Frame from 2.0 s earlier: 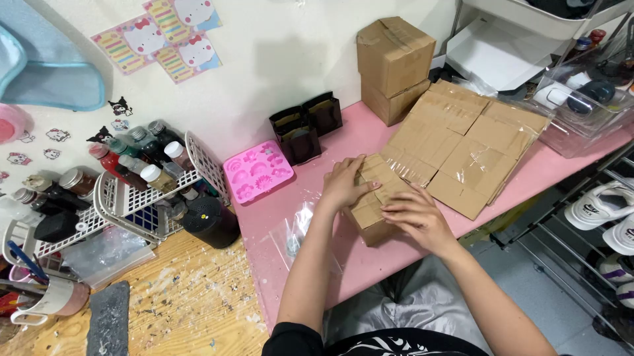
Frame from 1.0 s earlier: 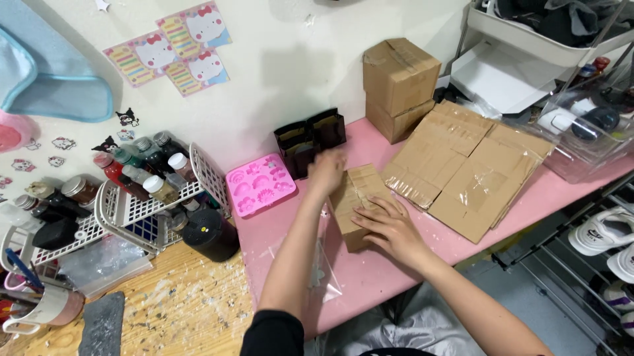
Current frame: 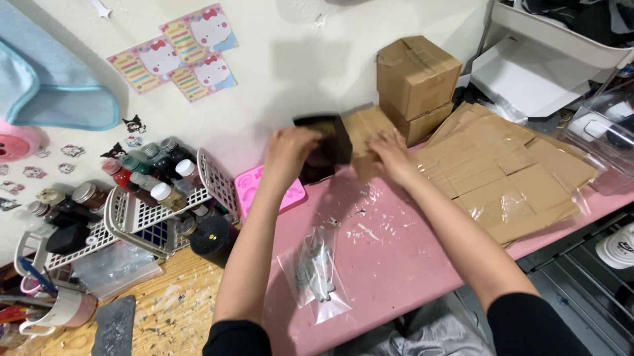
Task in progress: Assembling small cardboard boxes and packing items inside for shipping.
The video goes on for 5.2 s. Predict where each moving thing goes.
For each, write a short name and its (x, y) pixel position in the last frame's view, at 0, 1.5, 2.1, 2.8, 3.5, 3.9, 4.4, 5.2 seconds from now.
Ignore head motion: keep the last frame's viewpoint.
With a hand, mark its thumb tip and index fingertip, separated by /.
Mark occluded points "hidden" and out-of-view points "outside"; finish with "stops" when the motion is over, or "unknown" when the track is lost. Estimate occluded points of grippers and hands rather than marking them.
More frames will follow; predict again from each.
small folding cardboard box: (500, 183) (464, 209) (388, 221) (408, 231) (382, 249) (385, 254) (384, 249) (384, 248)
small black gift bag: (326, 141) (324, 184) stops
left hand: (311, 142)/(316, 134) (383, 193)/(372, 169) (336, 219)/(335, 199) (373, 236)/(377, 215) (358, 234)/(353, 223) (365, 232)/(354, 194) (378, 230)/(380, 209) (402, 259)/(392, 218)
right hand: (374, 165)/(367, 148) (517, 240)/(532, 230) (426, 252)/(445, 214) (436, 213)/(440, 179) (408, 222)/(409, 207) (412, 228)/(402, 212) (413, 238)/(401, 227) (411, 258)/(399, 232)

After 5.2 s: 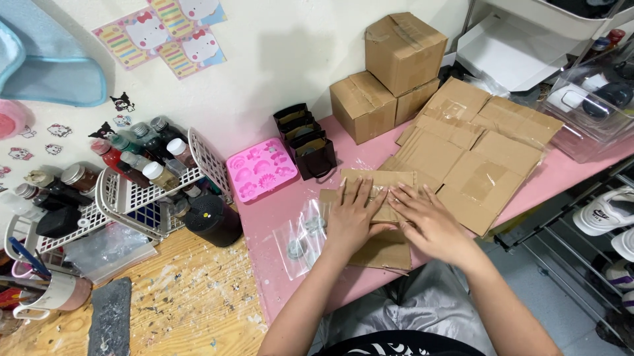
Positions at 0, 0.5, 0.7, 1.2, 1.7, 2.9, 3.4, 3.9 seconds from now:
small folding cardboard box: (376, 216) (374, 211) (375, 213) (376, 212) (377, 212) (379, 191) (367, 205) (365, 188)
left hand: (394, 228)/(384, 188) (393, 224)/(384, 200) (393, 225)/(386, 200) (381, 210)/(379, 200) (404, 223)/(397, 196) (326, 209)/(337, 191) (366, 214)/(352, 179) (336, 222)/(344, 213)
right hand: (402, 225)/(391, 200) (404, 199)/(414, 189) (392, 197)/(417, 200) (408, 192)/(420, 195) (413, 191)/(417, 185) (399, 237)/(432, 205) (410, 193)/(388, 182) (410, 206)/(405, 194)

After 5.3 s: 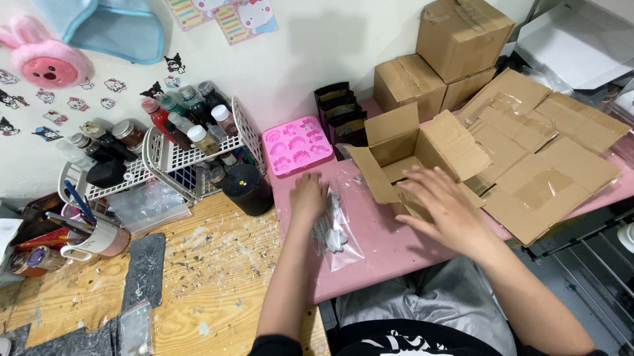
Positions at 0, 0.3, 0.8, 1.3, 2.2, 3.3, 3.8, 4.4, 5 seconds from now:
small black gift bag: (350, 133) (350, 131) (344, 78) (439, 153) (419, 154) (426, 161) stops
clear plastic bag with gray ornament: (335, 233) (335, 233) (335, 233) (335, 233) (335, 233) (340, 232) (431, 166) (432, 174) (448, 186)
left hand: (327, 184)/(317, 174) (340, 146)/(335, 122) (327, 101)/(319, 93) (400, 162)/(397, 153) (384, 160)/(384, 156) (327, 227)/(319, 219) (409, 148)/(408, 141) (404, 153)/(402, 143) (360, 151)/(354, 134)
right hand: (400, 219)/(405, 185) (405, 227)/(405, 194) (417, 240)/(416, 208) (413, 233)/(414, 209) (405, 240)/(406, 213) (350, 247)/(353, 227) (431, 157)/(430, 149) (427, 168)/(432, 161) (471, 151)/(478, 148)

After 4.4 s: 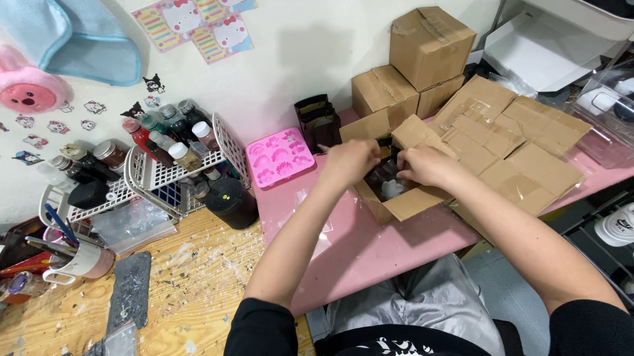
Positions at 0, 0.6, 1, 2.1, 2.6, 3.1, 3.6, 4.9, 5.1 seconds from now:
small folding cardboard box: (394, 173) (389, 176) (401, 187) (396, 189) (394, 194) (389, 196) (387, 194) (392, 188) (390, 188)
clear plastic bag with gray ornament: (392, 186) (404, 197) (404, 197) hidden hidden hidden hidden hidden hidden
left hand: (376, 165)/(374, 155) (334, 165)/(329, 148) (346, 213)/(346, 185) (382, 202)/(362, 164) (382, 200)/(371, 183) (370, 186)/(361, 181) (366, 180)/(355, 180) (352, 174)/(349, 166) (353, 176)/(350, 169)
right hand: (401, 178)/(405, 171) (438, 160)/(445, 157) (472, 176)/(482, 156) (418, 175)/(435, 143) (419, 179)/(411, 168) (407, 180)/(409, 179) (404, 179)/(412, 179) (379, 192)/(373, 181) (387, 183)/(382, 175)

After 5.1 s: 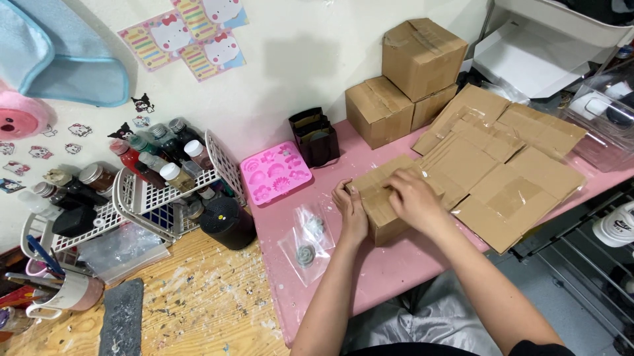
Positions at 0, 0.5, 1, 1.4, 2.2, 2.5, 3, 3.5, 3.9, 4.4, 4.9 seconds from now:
small folding cardboard box: (391, 199) (402, 192) (404, 190) (405, 190) (409, 192) (411, 195) (408, 195) (392, 198) (395, 113) (378, 79) (384, 98)
left hand: (353, 189)/(349, 181) (387, 203)/(395, 191) (399, 212)/(404, 200) (404, 213)/(405, 199) (413, 215)/(405, 190) (413, 222)/(412, 198) (403, 216)/(406, 204) (342, 180)/(361, 173) (346, 183)/(352, 175) (375, 180)/(376, 173) (349, 131)/(375, 119)
right hand: (388, 195)/(383, 187) (411, 184)/(407, 177) (401, 169)/(414, 150) (408, 162)/(409, 151) (404, 173)/(404, 150) (405, 165)/(410, 148) (417, 159)/(416, 154) (406, 244)/(424, 190) (399, 146)/(433, 99) (373, 108)/(404, 67) (385, 116)/(414, 77)

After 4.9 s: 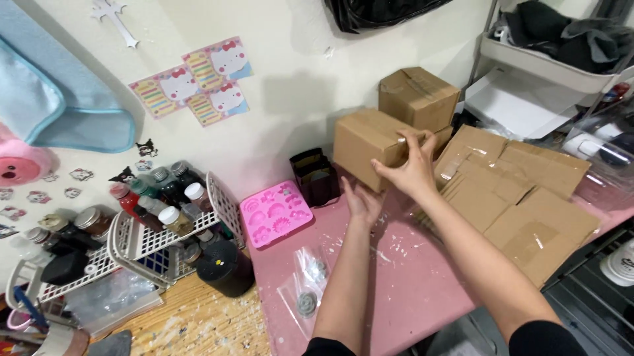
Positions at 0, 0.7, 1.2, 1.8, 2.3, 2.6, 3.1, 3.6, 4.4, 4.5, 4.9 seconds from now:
small folding cardboard box: (374, 147) (376, 199) (384, 215) (389, 210) (404, 227) (397, 223) (396, 222) (385, 182) (379, 104) stops
left hand: (342, 178)/(367, 166) (345, 214)/(366, 191) (343, 230)/(368, 209) (354, 232)/(373, 216) (347, 219)/(374, 225) (350, 225)/(369, 226) (351, 227)/(366, 226) (341, 189)/(350, 186) (393, 133)/(357, 107) (390, 136)/(358, 112) (390, 140)/(357, 118)
right hand: (375, 166)/(401, 130) (382, 243)/(403, 191) (416, 233)/(436, 203) (424, 220)/(416, 215) (448, 224)/(427, 220) (429, 231)/(417, 229) (431, 227)/(423, 223) (424, 199)/(416, 189) (396, 139)/(397, 139) (396, 141)/(397, 139) (439, 106)/(462, 93)

